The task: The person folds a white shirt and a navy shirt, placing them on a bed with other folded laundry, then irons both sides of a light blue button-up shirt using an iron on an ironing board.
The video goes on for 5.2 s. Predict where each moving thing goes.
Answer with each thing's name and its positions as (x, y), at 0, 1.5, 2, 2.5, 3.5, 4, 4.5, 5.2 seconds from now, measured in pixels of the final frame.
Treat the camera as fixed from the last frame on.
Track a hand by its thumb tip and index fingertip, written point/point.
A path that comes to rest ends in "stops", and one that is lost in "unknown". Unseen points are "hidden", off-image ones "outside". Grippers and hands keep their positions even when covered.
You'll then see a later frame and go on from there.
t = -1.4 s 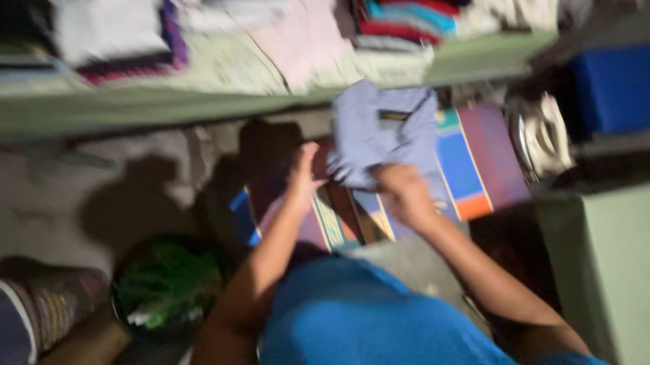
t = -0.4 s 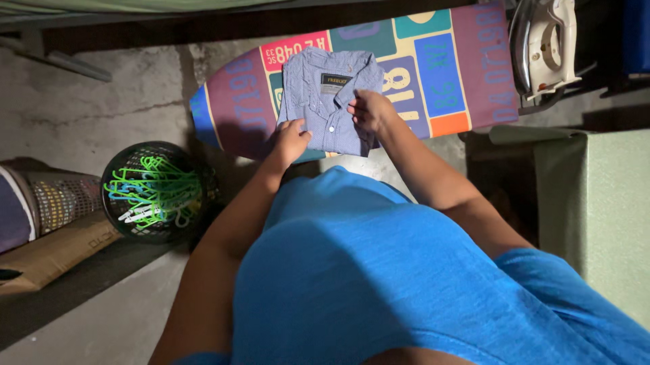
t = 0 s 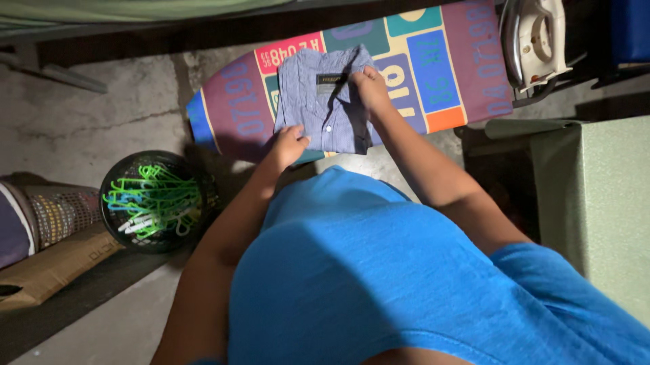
light blue button-up shirt: (323, 101) hidden (389, 131) (458, 196) (385, 131) (335, 88) (345, 93) (352, 115)
white clothes iron: (533, 43) (533, 43) (533, 43) (533, 43) (533, 43) (533, 43) (533, 43) (541, 58)

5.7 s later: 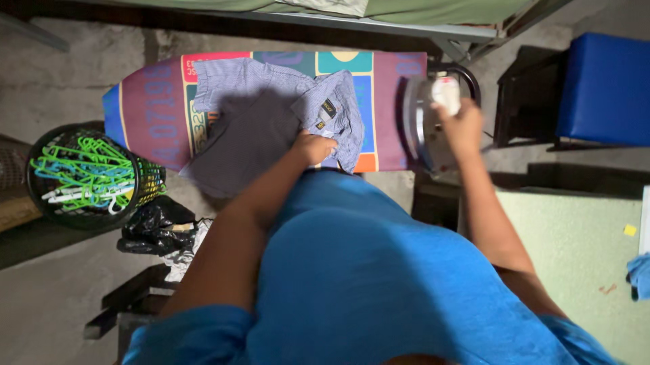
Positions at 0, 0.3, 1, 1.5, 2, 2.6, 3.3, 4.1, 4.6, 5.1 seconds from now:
light blue button-up shirt: (269, 122) (274, 118) (293, 117) (292, 119) (300, 119) (274, 109) (262, 103) (250, 97) stops
white clothes iron: (432, 122) (396, 129) (393, 134) (391, 130) (399, 131) (390, 134) (370, 128) (352, 143) stops
left hand: (332, 150)/(336, 148) (332, 154)/(334, 150) (324, 94)/(325, 68) (324, 96)/(325, 70) (332, 80)/(325, 73) (301, 69)/(288, 52) (322, 142)/(331, 143) (308, 118)/(308, 105) (302, 109)/(304, 107) (307, 110)/(307, 108)
right hand: (435, 105)/(450, 105) (398, 115)/(412, 116) (393, 122)/(405, 91) (392, 119)/(400, 90) (395, 120)/(411, 93) (384, 119)/(409, 117) (365, 120)/(389, 105) (340, 138)/(361, 123) stops

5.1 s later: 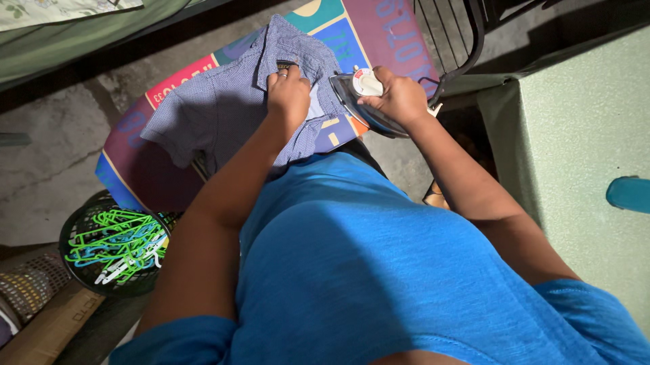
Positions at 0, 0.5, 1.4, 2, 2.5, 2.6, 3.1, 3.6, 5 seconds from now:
light blue button-up shirt: (244, 106) (266, 108) (266, 96) (275, 100) (260, 108) (261, 104) (255, 111) (237, 106) (272, 104)
white clothes iron: (371, 101) (367, 98) (354, 83) (361, 77) (341, 55) (345, 56) (369, 71) (337, 67) (331, 58)
left hand: (304, 91)/(303, 89) (283, 27)/(266, 14) (276, 17)/(266, 12) (275, 9)/(264, 7) (315, 70)/(307, 65) (329, 104)/(325, 97) (329, 116)/(332, 112) (309, 93)/(295, 85) (251, 63)/(244, 55)
right hand: (358, 103)/(373, 76) (355, 93)/(374, 68) (336, 87)/(353, 60) (343, 89)/(350, 60) (323, 57)/(336, 28) (326, 61)/(335, 28) (353, 74)/(362, 38) (320, 66)/(335, 42) (320, 76)/(321, 48)

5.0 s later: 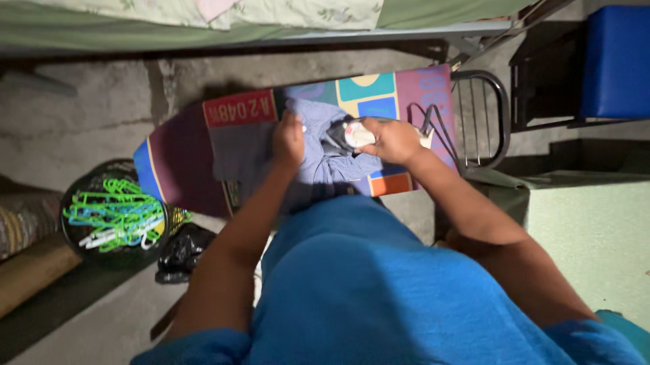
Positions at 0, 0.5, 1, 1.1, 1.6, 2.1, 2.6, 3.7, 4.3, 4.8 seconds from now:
light blue button-up shirt: (305, 157) (298, 157) (294, 158) (293, 159) (299, 170) (304, 177) (312, 177) (314, 172) (310, 174) (304, 171)
white clothes iron: (371, 138) (364, 142) (354, 127) (354, 124) (340, 115) (320, 119) (337, 132) (299, 132) (294, 135) (300, 133)
left hand: (299, 119)/(295, 111) (286, 108)/(281, 102) (278, 105)/(273, 102) (274, 109)/(268, 103) (275, 114)/(273, 116) (305, 151)/(286, 147) (284, 154)/(280, 156) (280, 151)/(275, 152) stops
right hand: (357, 150)/(365, 127) (348, 159)/(360, 136) (343, 145)/(348, 119) (342, 145)/(346, 118) (329, 137)/(329, 112) (310, 131)/(319, 108) (334, 150)/(330, 125) (300, 138)/(298, 113) (297, 141)/(292, 115) (301, 141)/(298, 112)

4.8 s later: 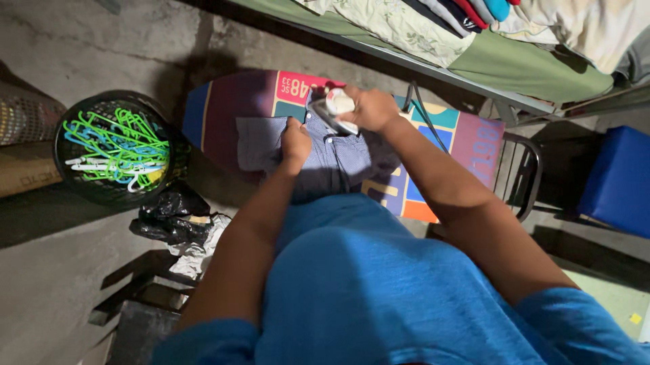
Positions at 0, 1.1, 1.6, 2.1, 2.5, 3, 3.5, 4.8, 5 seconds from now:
light blue button-up shirt: (317, 154) (339, 150) (346, 142) (342, 157) (330, 161) (353, 135) (356, 144) (362, 155) (361, 156)
white clothes iron: (343, 109) (451, 153) (481, 173) (482, 157) (482, 157) (444, 136) (446, 150) (451, 153) (451, 161)
left hand: (303, 126)/(298, 124) (344, 124)/(335, 108) (400, 147)/(393, 143) (323, 132)/(328, 123) (263, 97)/(252, 100) (359, 84)/(355, 85) (358, 86)/(353, 83) (364, 158)/(364, 160) (361, 165)/(359, 165)
right hand: (336, 120)/(345, 93) (444, 140)/(469, 129) (447, 146)/(472, 126) (380, 175)/(376, 165) (427, 172)/(415, 169) (438, 140)/(447, 131) (450, 138)/(468, 135) (437, 145)/(449, 124) (435, 148)/(445, 130)

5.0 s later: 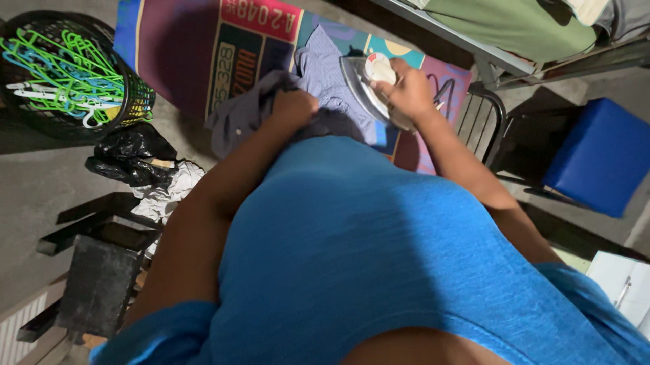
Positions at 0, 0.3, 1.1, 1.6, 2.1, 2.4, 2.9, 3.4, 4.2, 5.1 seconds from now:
light blue button-up shirt: (310, 99) (294, 104) (298, 91) (294, 103) (270, 116) (258, 113) (244, 135) (279, 109) (226, 115) (304, 101)
white clothes iron: (378, 89) (356, 81) (407, 79) (423, 73) (423, 73) (423, 73) (423, 73) (423, 73) (423, 73) (407, 86)
left hand: (309, 109)/(308, 109) (310, 114)/(310, 115) (338, 86)/(337, 79) (328, 85)/(331, 82) (245, 94)/(241, 79) (223, 98)/(206, 87) (165, 133)/(163, 120) (239, 144)/(232, 94) (129, 68)/(131, 73) (294, 52)/(284, 47)
right hand: (374, 85)/(387, 66) (350, 76)/(366, 60) (407, 75)/(428, 67) (359, 83)/(375, 54) (292, 93)/(278, 74) (276, 76)/(271, 68) (295, 101)/(290, 94) (316, 73)/(318, 64) (318, 113)/(320, 75) (407, 81)/(427, 81)

